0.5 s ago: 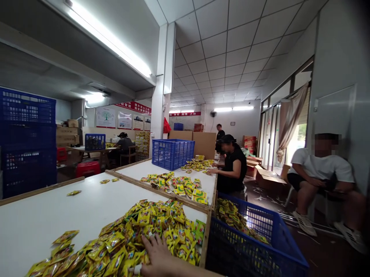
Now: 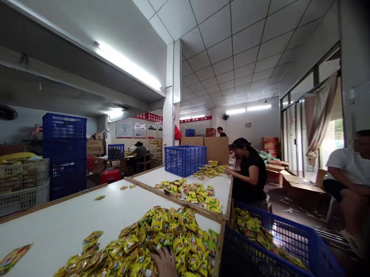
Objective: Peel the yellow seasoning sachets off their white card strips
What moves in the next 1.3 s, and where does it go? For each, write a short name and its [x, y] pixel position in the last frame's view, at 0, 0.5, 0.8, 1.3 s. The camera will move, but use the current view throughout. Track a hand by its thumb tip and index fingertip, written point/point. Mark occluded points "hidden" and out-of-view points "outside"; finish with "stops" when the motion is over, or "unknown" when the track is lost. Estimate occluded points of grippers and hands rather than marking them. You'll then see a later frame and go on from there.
right hand: [150, 270]/[150, 255] [159, 244]/[159, 246] [156, 258]/[158, 262] outside

